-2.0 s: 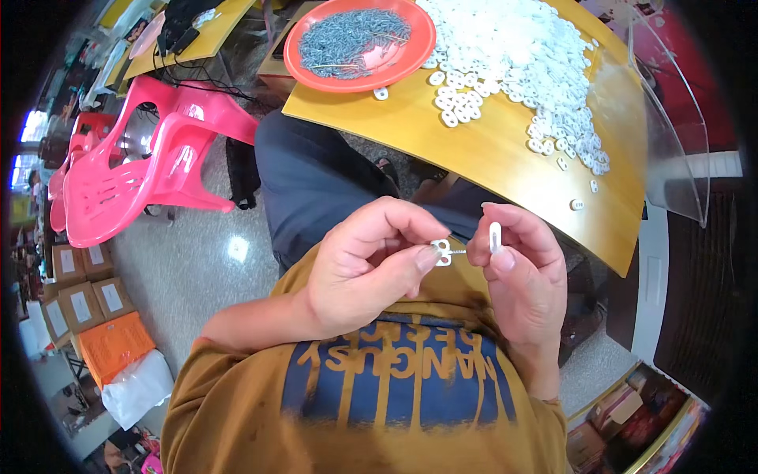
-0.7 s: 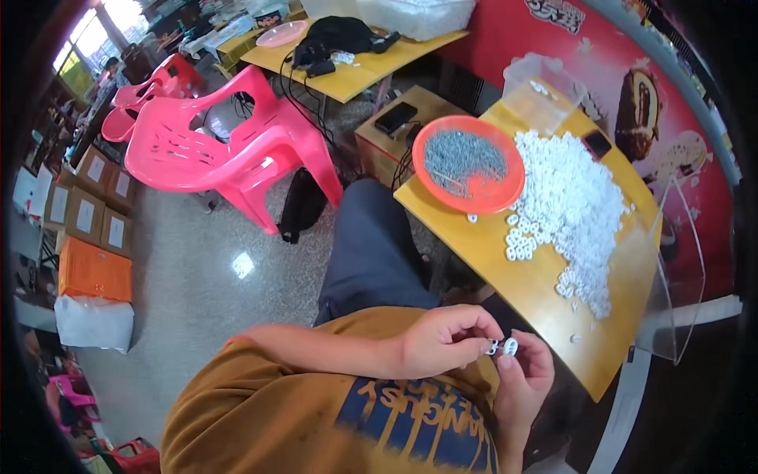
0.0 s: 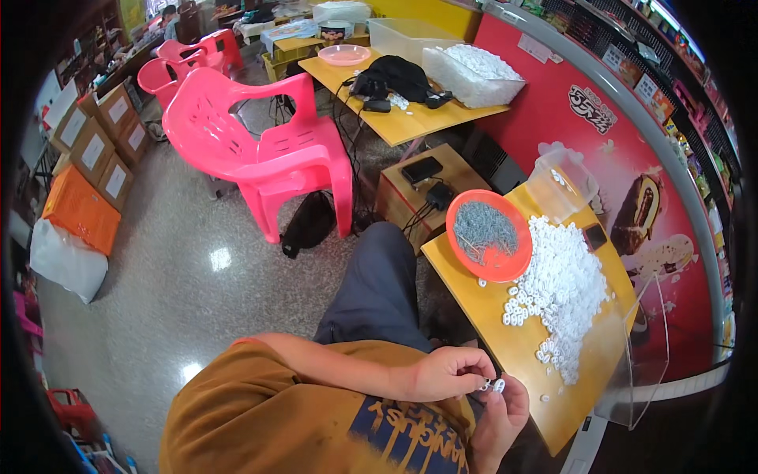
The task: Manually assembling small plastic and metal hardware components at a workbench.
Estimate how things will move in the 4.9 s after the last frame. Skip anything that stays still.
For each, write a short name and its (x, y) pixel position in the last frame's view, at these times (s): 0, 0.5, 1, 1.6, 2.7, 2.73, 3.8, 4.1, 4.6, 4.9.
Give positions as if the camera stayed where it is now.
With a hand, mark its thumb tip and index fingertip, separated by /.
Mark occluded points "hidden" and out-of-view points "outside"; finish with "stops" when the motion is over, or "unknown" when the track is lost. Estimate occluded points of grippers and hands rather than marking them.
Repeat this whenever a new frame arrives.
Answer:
left hand: (486, 382)/(493, 379) (488, 382)/(495, 379) (482, 384)/(495, 380) (479, 388)/(492, 382) (482, 392)/(494, 373) stops
right hand: (496, 393)/(504, 377) (495, 394)/(505, 377) (485, 404)/(506, 381) (481, 402)/(502, 382) (482, 400)/(504, 373) (482, 400)/(504, 373) (486, 399)/(503, 376) (482, 403)/(501, 382) (491, 405)/(501, 380) (493, 402)/(499, 379)

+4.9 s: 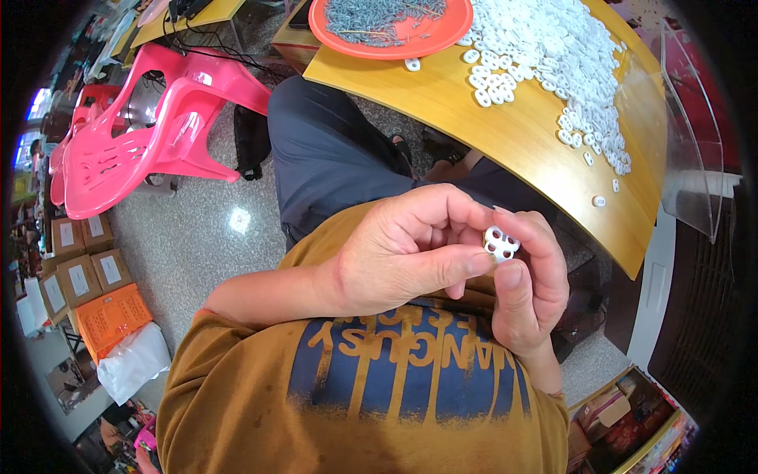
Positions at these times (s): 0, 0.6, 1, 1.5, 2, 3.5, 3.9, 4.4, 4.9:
white oval cord lock shell: (502, 239) (504, 237) (510, 245) (509, 230) (499, 189) hidden hidden hidden hidden
white oval cord lock shell: hidden hidden hidden hidden hidden hidden hidden (563, 90) (541, 137)
left hand: (482, 261)/(499, 226) (480, 259)/(491, 227) (482, 261)/(502, 231) (486, 252)/(500, 218) (480, 202)/(486, 183) outside (532, 73)/(536, 69) (549, 82)/(546, 83) (523, 147)/(525, 151)
right hand: (503, 263)/(498, 214) (518, 265)/(502, 215) (524, 265)/(508, 220) (506, 251)/(507, 200) (495, 200)/(499, 169) (558, 158)/(564, 138) (552, 157)/(563, 134) (559, 159)/(569, 138) (531, 154)/(540, 120)

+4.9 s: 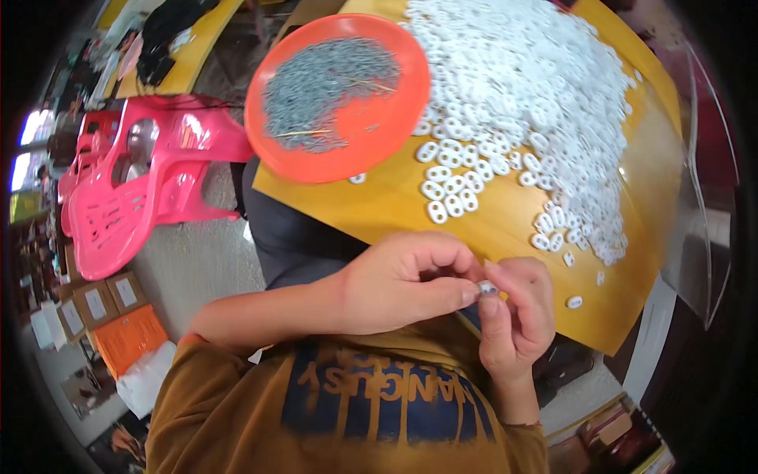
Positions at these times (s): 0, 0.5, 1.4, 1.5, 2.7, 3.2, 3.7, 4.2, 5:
white oval cord lock shell: (487, 288) (443, 283) (449, 294) (453, 293) (517, 275) (509, 252) stops
white plastic cord lock insert: hidden hidden hidden hidden (489, 272) (447, 294) (443, 305) (410, 280) (394, 284)
left hand: (467, 293)/(473, 290) (427, 285)/(437, 288) (433, 283)/(444, 288) (436, 283)/(447, 287) (479, 270)/(477, 272) (430, 291)/(434, 286) (421, 298)/(428, 296) (400, 267)/(409, 272) (386, 276)/(394, 286)
right hand: (477, 298)/(492, 262) (451, 292)/(454, 276) (448, 302)/(455, 284) (453, 301)/(460, 284) (519, 283)/(531, 274) (504, 284)/(515, 266) (444, 309)/(450, 297) (433, 289)/(420, 277) (367, 172)/(388, 121)

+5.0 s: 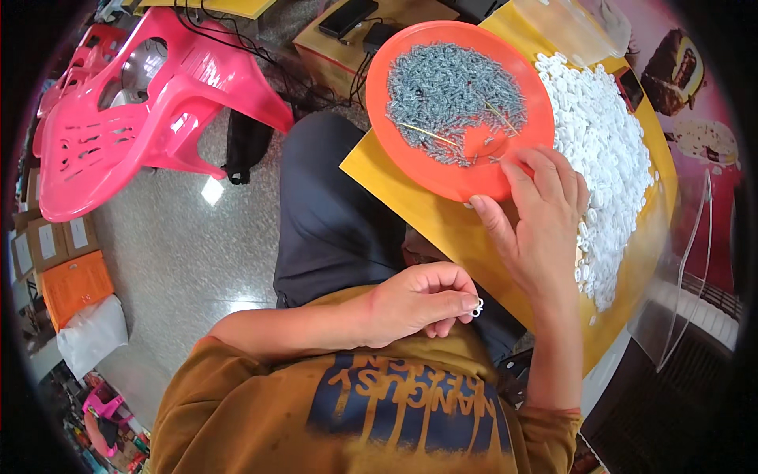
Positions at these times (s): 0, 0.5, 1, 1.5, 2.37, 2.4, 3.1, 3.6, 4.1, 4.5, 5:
white plastic cord lock insert: (477, 307) (471, 303) (472, 304) (475, 312) (481, 330) (481, 336) (475, 404) (475, 399) (476, 397) stops
small metal spring: hidden hidden hidden hidden (498, 336) (498, 340) (481, 406) (483, 400) hidden hidden hidden
right hand: (485, 201)/(514, 162) (470, 200)/(491, 163) (484, 214)/(485, 193) (475, 217)/(479, 202) (505, 336)/(498, 326) (504, 340)/(496, 332) (494, 409)/(482, 403) (495, 405)/(481, 398) (485, 404)/(481, 398) (490, 401)/(482, 394) (490, 403)/(487, 397)

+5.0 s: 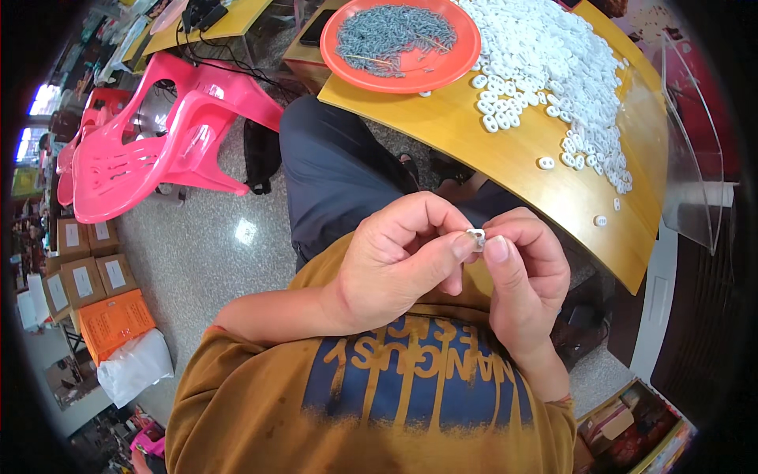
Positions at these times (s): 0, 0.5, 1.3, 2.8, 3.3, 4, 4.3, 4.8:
white oval cord lock shell: (546, 162) (546, 162) (547, 164) (513, 238) (510, 251) (503, 250) (505, 250) (494, 249)
small metal spring: hidden (481, 234) (489, 232) (495, 249) (494, 252) (493, 253) (493, 250) hidden
right hand: (495, 245)/(490, 239) (499, 233)/(495, 219) (548, 165)/(556, 159) (516, 253)/(514, 212) (528, 241)/(504, 237) (516, 242)/(498, 229) (517, 243)/(498, 229) (499, 244)/(493, 227)

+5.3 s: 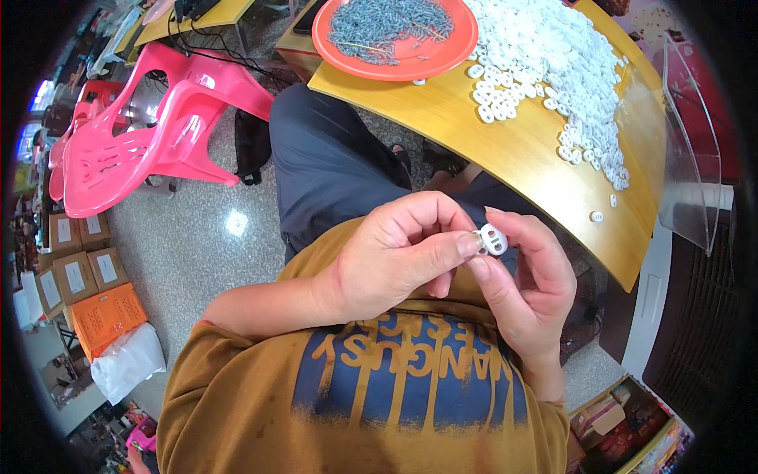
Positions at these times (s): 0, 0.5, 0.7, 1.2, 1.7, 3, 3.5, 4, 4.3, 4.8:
white plastic cord lock insert: (480, 242) (479, 239) (480, 238) (484, 237) (483, 241) (488, 250) (490, 253) (492, 256) (494, 257) (501, 254)
left hand: (470, 236)/(467, 240) (466, 235)/(465, 237) (466, 235)/(465, 236) (470, 237)/(471, 239) (472, 244)/(481, 217) (477, 254)/(491, 228) (474, 262)/(480, 232) (476, 263)/(475, 231) (477, 265)/(475, 235) (482, 259)/(477, 240)
right hand: (479, 256)/(494, 216) (479, 258)/(499, 216) (482, 254)/(503, 215) (487, 253)/(503, 210) (487, 258)/(500, 217) (485, 265)/(499, 212) (485, 271)/(493, 219) (488, 272)/(490, 220) (500, 272)/(491, 222) (516, 267)/(499, 221)

